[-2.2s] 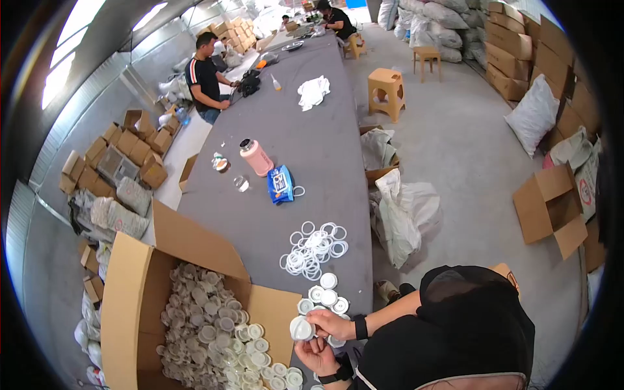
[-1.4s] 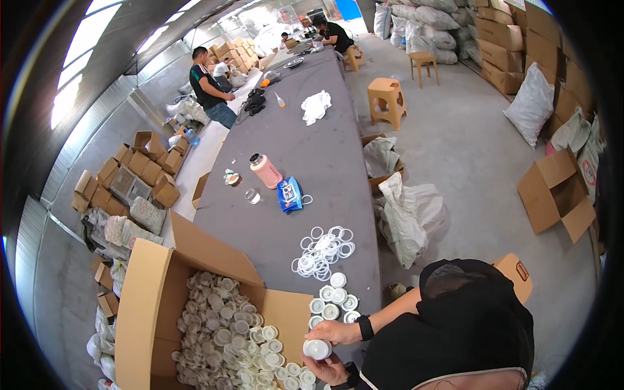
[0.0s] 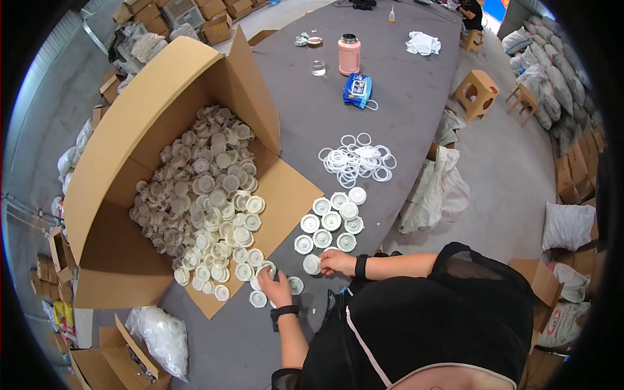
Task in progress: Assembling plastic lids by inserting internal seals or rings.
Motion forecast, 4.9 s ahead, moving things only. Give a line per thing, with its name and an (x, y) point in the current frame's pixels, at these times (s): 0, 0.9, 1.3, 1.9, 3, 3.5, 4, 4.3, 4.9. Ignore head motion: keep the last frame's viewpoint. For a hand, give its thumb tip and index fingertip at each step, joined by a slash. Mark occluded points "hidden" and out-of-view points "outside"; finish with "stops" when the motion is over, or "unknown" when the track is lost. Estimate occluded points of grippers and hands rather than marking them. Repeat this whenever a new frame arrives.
white plastic lid: (312, 264) (340, 259) stops
white plastic lid: (266, 270) (380, 205) (402, 190) (389, 180) (330, 212) (310, 230) (297, 233) (297, 236) (323, 269)
white sealing ring: hidden hidden (377, 176) (335, 188) (329, 215) (307, 232) (295, 235) (296, 237) (322, 269)
left hand: (279, 273)/(269, 268) (355, 205)/(351, 206) (380, 181)/(378, 178) (335, 191)/(329, 190) (321, 226)/(320, 222) (306, 251)/(307, 244) (293, 247)/(292, 240) (283, 247)/(290, 244) (304, 254)/(312, 262)
right hand: (317, 265)/(315, 264) (387, 195)/(382, 202) (409, 186)/(404, 189) (396, 175)/(390, 178) (341, 208)/(337, 214) (317, 234)/(314, 234) (307, 242)/(302, 240) (308, 234)/(303, 239) (311, 250)/(318, 262)

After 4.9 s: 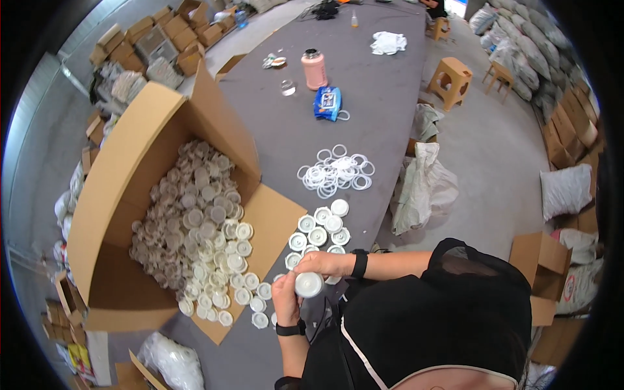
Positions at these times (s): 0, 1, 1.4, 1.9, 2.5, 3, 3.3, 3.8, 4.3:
white plastic lid: (309, 285) (294, 264) (293, 261) (293, 261) hidden hidden hidden hidden hidden
white plastic lid: (264, 291) (264, 291) (264, 287) (300, 247) (363, 197) (355, 194) (332, 198) (311, 231) (293, 249)
white sealing ring: hidden hidden hidden hidden (322, 191) (329, 189) (328, 208) (309, 239) (291, 253)
left hand: (289, 273)/(299, 279) (284, 274)/(286, 273) (269, 289)/(265, 291) (289, 260)/(291, 259) (325, 197)/(323, 193) (334, 199)/(332, 198) (335, 220)/(332, 216) (311, 252)/(308, 248) (297, 266)/(288, 262)
right hand: (295, 268)/(304, 279) (314, 256)/(312, 257) (321, 247)/(318, 251) (319, 235)/(315, 238) (365, 201)/(363, 208) (357, 201)/(355, 207) (338, 209)/(336, 214) (313, 242)/(316, 244) (302, 254)/(303, 257)

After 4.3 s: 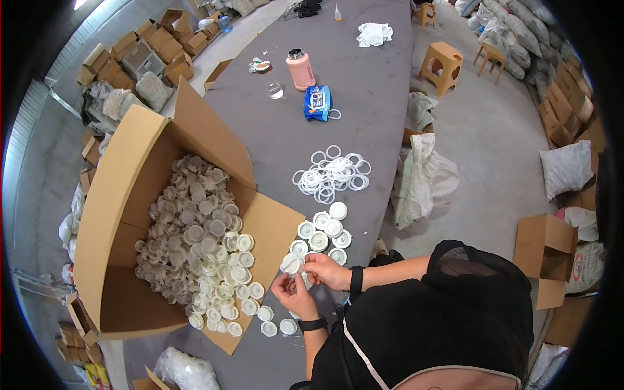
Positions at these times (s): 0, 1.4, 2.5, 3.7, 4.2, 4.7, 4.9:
white plastic lid: (292, 263) (310, 293) (302, 287) hidden hidden hidden hidden
white plastic lid: (265, 313) (265, 313) (266, 313) (363, 201) (337, 200) (311, 235) (304, 248)
white sealing ring: (292, 265) (308, 291) hidden hidden hidden hidden hidden
white sealing ring: hidden hidden hidden (316, 194) (329, 205) (308, 240) (303, 251)
left hand: (299, 277)/(290, 275) (287, 285)/(295, 283) (272, 311)/(259, 313) (322, 202)/(320, 199) (319, 211)/(322, 215) (298, 251)/(301, 254) (294, 263)/(295, 266)
right hand: (303, 266)/(304, 268) (292, 275)/(303, 284) (305, 284)/(312, 287) (364, 202)/(365, 208) (344, 203)/(341, 207) (317, 240)/(315, 241) (314, 251)/(311, 252)

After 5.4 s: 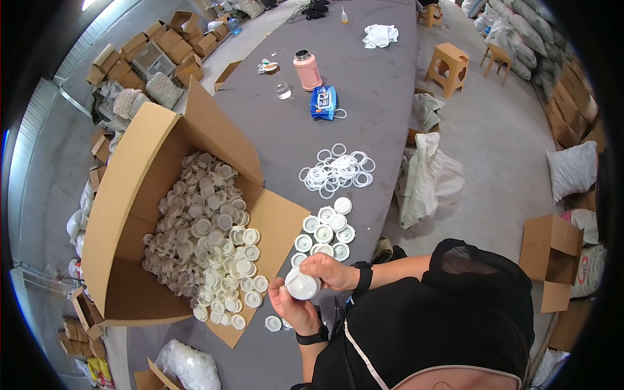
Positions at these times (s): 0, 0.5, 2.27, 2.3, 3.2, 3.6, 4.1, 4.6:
white plastic lid: (273, 323) (273, 323) (323, 245) (331, 235) (348, 196) (312, 225) (292, 255) (299, 291)
white sealing ring: hidden hidden hidden hidden (315, 199) (310, 229) (292, 256) (299, 292)
left hand: (278, 288)/(281, 281) (278, 284)/(290, 283) (323, 256)/(318, 252) (334, 248)/(330, 243) (310, 207)/(310, 207) (305, 241)/(306, 242) (285, 270)/(288, 271) (272, 290)/(280, 287)
right hand: (302, 265)/(302, 279) (290, 269)/(304, 281) (325, 237)/(323, 246) (330, 230)/(329, 240) (353, 197)/(351, 202) (324, 222)/(321, 226) (303, 257)/(301, 259) (294, 275)/(297, 289)

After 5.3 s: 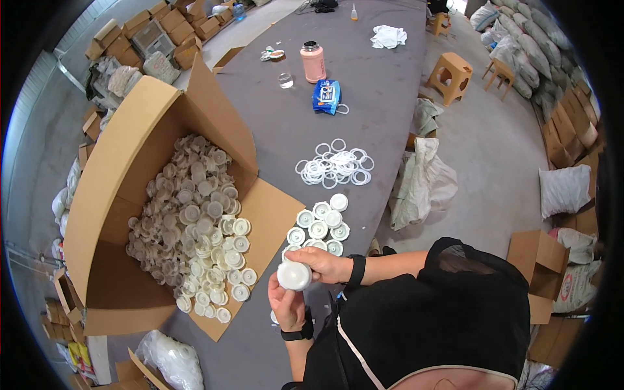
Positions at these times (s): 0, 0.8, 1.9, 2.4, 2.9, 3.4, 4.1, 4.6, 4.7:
white plastic lid: (293, 275) (294, 254) hidden hidden hidden hidden hidden hidden hidden
white plastic lid: hidden (277, 305) (366, 198) (348, 188) (309, 222) (282, 288) (288, 299) (313, 247) (317, 247)
white plastic lid: hidden (289, 298) (289, 298) (289, 298) (289, 298) hidden hidden (298, 276) (302, 269)
white sealing ring: (302, 167) (302, 167) (305, 161) (311, 173) (316, 208) (282, 300) (288, 304) hidden hidden
left hand: (289, 290)/(285, 271) (285, 305)/(268, 304) (303, 178)/(300, 179) (301, 192)/(300, 193) (300, 232)/(300, 232) (269, 299)/(271, 287) (270, 286)/(274, 285) (312, 287)/(283, 276) (313, 278)/(287, 265)
right hand: (289, 252)/(292, 270) (304, 263)/(299, 257) (371, 187)/(366, 194) (354, 180)/(349, 185) (322, 216)/(317, 217) (293, 292)/(288, 287) (284, 286)/(286, 294) (313, 243)/(311, 239) (314, 234)/(312, 229)

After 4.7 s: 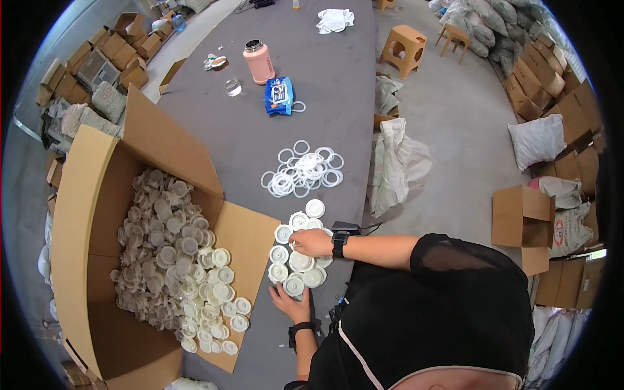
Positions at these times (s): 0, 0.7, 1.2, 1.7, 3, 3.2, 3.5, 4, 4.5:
white plastic lid: hidden (221, 267) (301, 202) (299, 200) (280, 293) (284, 291) (280, 261) (303, 239) hidden
white plastic lid: hidden hidden (231, 241) (231, 241) (231, 241) (231, 241) (231, 241) (234, 237) (293, 213)
white sealing ring: (268, 179) (268, 179) (268, 179) (260, 190) (281, 290) (284, 288) hidden hidden hidden
left hand: (307, 290)/(277, 284) (228, 274)/(217, 265) (263, 191)/(260, 192) (256, 200)/(252, 199) (249, 292)/(253, 284) (254, 286)/(255, 281) (255, 259)/(256, 254) (240, 239)/(231, 237) (277, 205)/(276, 212)
right hand: (298, 248)/(294, 243) (293, 232)/(291, 234) (302, 195)/(301, 199) (304, 197)/(303, 203) (288, 288)/(299, 291) (280, 277)/(289, 287) (276, 245)/(279, 258) (299, 230)/(299, 235) (290, 203)/(285, 208)

